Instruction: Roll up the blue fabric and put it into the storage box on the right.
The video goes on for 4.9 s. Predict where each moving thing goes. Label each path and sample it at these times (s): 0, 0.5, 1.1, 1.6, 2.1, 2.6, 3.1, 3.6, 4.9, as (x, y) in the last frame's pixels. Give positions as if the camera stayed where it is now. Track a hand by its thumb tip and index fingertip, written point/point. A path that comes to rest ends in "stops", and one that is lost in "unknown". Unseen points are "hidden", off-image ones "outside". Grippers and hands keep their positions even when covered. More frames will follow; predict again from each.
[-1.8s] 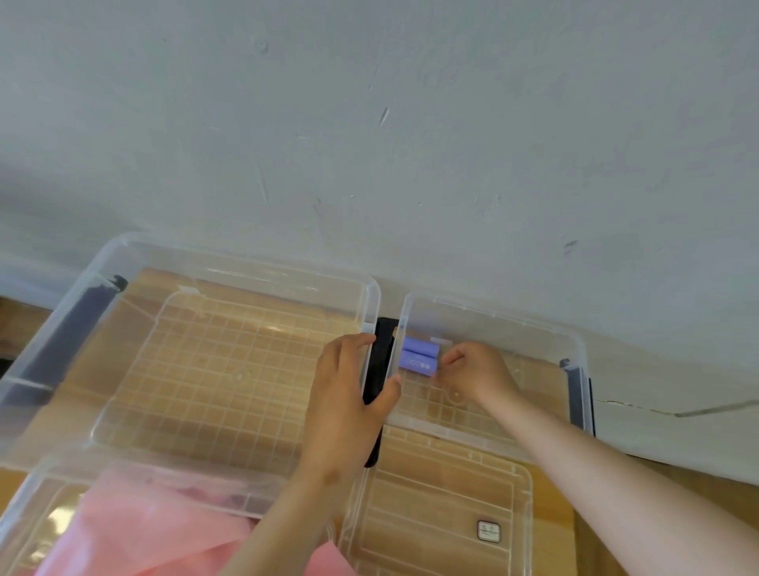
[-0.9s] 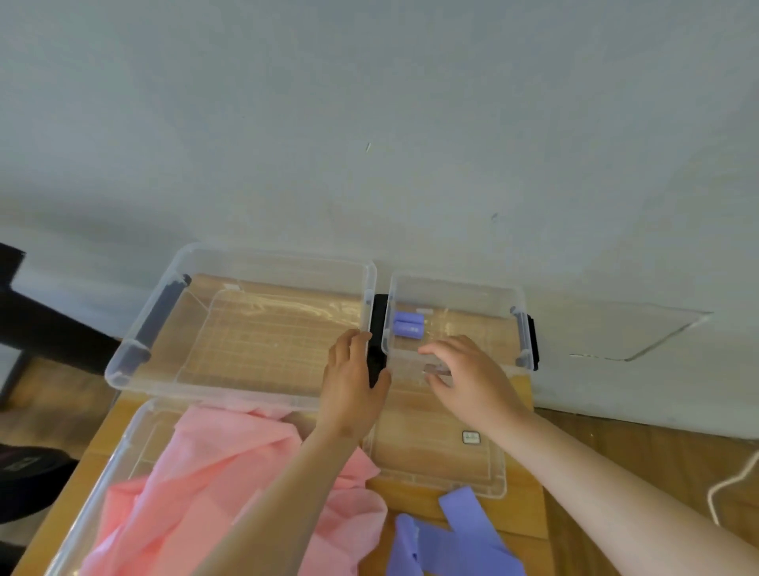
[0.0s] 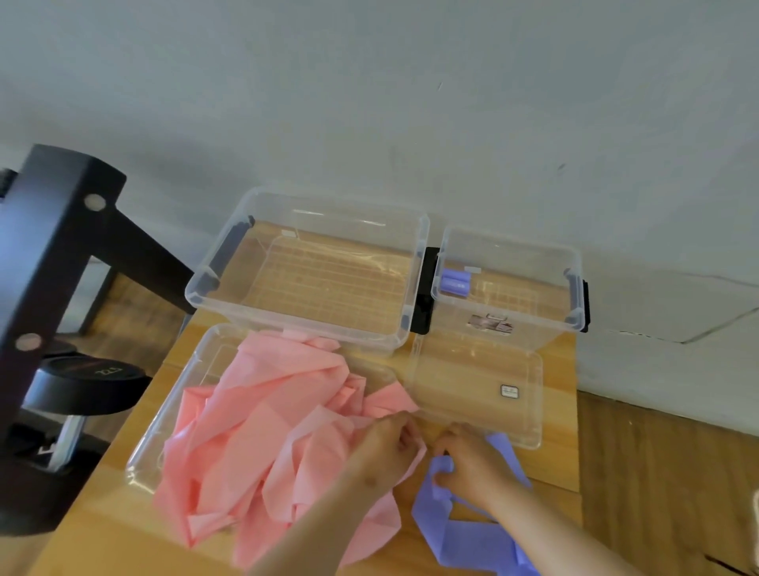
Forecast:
blue-purple fabric band: (448, 531) (477, 470) (458, 89) hidden hidden hidden hidden hidden hidden
left hand: (415, 441)/(416, 443) (420, 393)/(420, 387) (396, 77)/(402, 99) unknown
right hand: (437, 466)/(434, 454) (426, 384)/(435, 391) (500, 72)/(487, 77) unknown

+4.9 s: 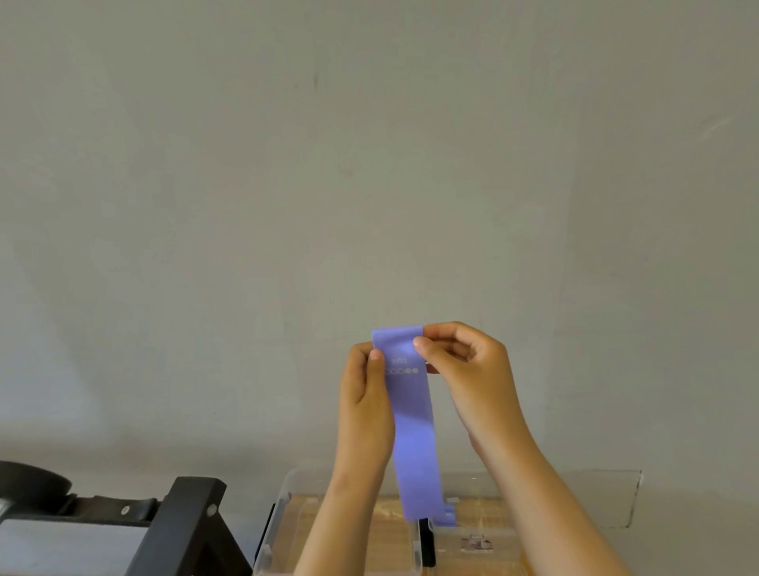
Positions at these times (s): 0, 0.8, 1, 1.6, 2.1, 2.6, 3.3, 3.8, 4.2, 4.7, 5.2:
blue-purple fabric band: (413, 423) (421, 427) (418, 418) (417, 434) (416, 432) (416, 420) (406, 441) (420, 446) (424, 429) (415, 447) (415, 441)
left hand: (373, 349)/(397, 361) (379, 343)/(403, 356) (384, 342)/(407, 347) (386, 343)/(403, 340) (395, 347)/(398, 339) (387, 362)/(394, 345) (404, 360)/(402, 358) (406, 364)/(407, 359) (404, 360)/(411, 361) (404, 367)/(415, 368) (401, 362)/(409, 367)
right hand: (418, 341)/(418, 336) (422, 340)/(420, 346) (427, 338)/(426, 344) (426, 336)/(426, 326) (427, 338)/(426, 335) (419, 360)/(416, 341) (424, 362)/(423, 355) (423, 365)/(419, 355) (427, 361)/(424, 360) (438, 367)/(429, 364) (429, 372)/(421, 366)

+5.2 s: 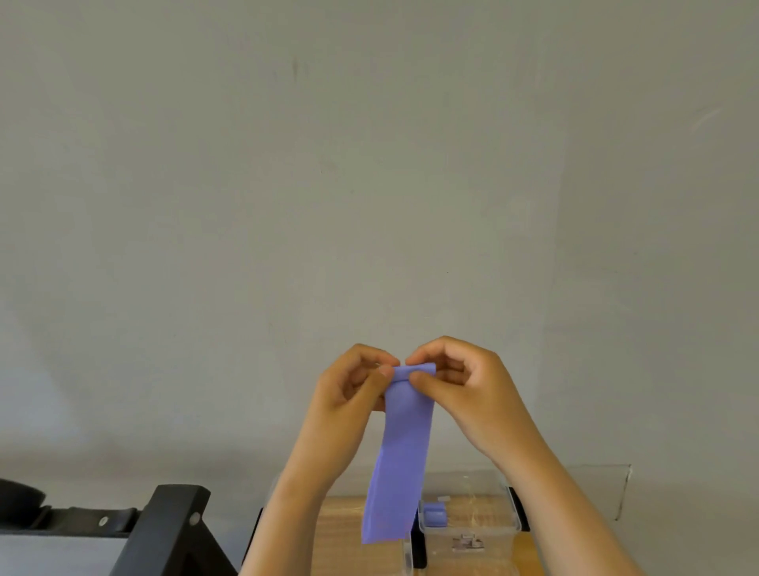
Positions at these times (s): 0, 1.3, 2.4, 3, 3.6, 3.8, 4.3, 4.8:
blue-purple fabric band: (401, 451) (422, 434) (428, 462) (435, 464) (433, 463) (430, 473) (429, 459) (429, 454)
left hand: (385, 366)/(394, 371) (395, 396)/(400, 380) (415, 429)/(411, 404) (415, 424)/(418, 404) (411, 411)/(423, 409) (414, 426)/(422, 416) (411, 421)/(397, 399) (409, 419)/(417, 414)
right hand: (415, 377)/(406, 371) (415, 384)/(413, 377) (439, 415)/(440, 405) (441, 414)/(439, 410) (444, 423)/(443, 412) (433, 428)/(434, 404) (443, 410)/(444, 399) (447, 406)/(446, 396)

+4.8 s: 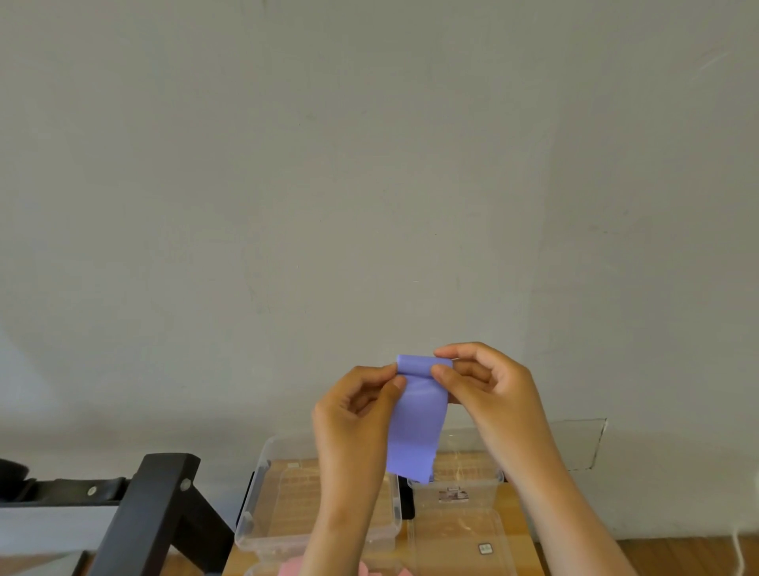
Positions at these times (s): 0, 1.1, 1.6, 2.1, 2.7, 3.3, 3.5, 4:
blue-purple fabric band: (417, 414) (420, 413) (428, 409) (431, 412) (426, 412) (431, 417) (429, 418) (435, 412)
left hand: (397, 381)/(406, 375) (394, 383)/(401, 369) (403, 365)/(411, 364) (414, 382)/(407, 355) (405, 376)/(412, 372) (394, 370)/(409, 376) (402, 374)/(409, 371) (421, 391)/(417, 375)
right hand: (436, 367)/(435, 356) (439, 371)/(440, 360) (437, 378)/(442, 366) (434, 386)/(437, 372) (430, 390)/(433, 368) (440, 379)/(432, 368) (443, 377)/(434, 366) (440, 387)/(440, 366)

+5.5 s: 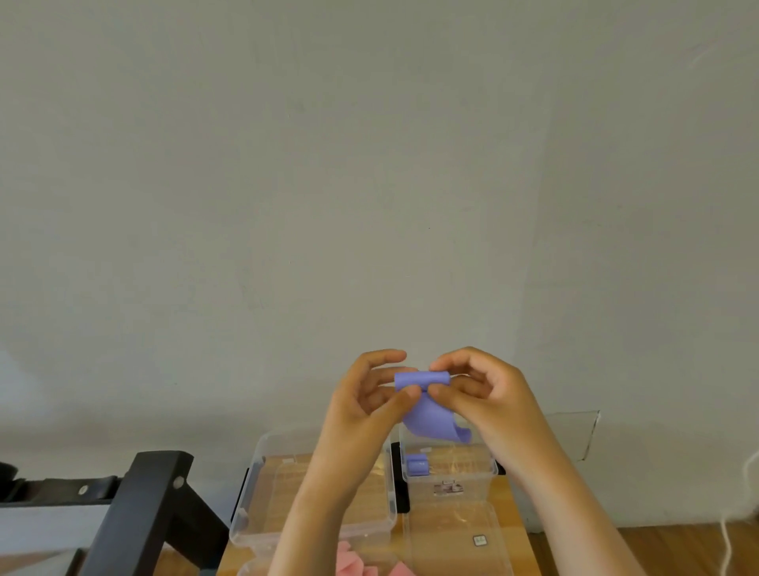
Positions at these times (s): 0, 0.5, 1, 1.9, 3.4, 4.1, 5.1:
blue-purple fabric band: (427, 401) (423, 397) (414, 384) (421, 379) (428, 460) (420, 478) (419, 479)
left hand: (413, 384)/(410, 362) (403, 400)/(409, 379) (406, 392)/(407, 380) (409, 377)/(414, 374) (403, 459)/(382, 447) stops
right hand: (430, 386)/(430, 374) (429, 379)/(430, 366) (422, 385)/(425, 363) (433, 377)/(438, 374) (434, 460)/(435, 457) (424, 477)/(427, 480) (423, 476)/(430, 481)

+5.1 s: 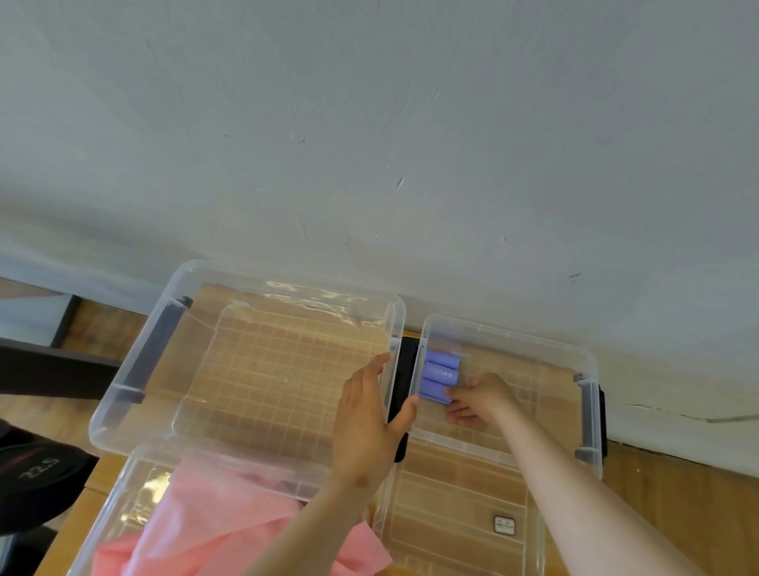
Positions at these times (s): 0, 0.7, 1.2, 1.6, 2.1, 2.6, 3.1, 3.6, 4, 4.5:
left hand: (417, 393)/(385, 350) (414, 391)/(385, 350) (442, 466)/(407, 398) outside/(411, 530) outside outside outside unknown
right hand: (442, 392)/(451, 400) (456, 406)/(457, 390) (478, 500)/(470, 451) outside outside/(496, 571) outside outside unknown

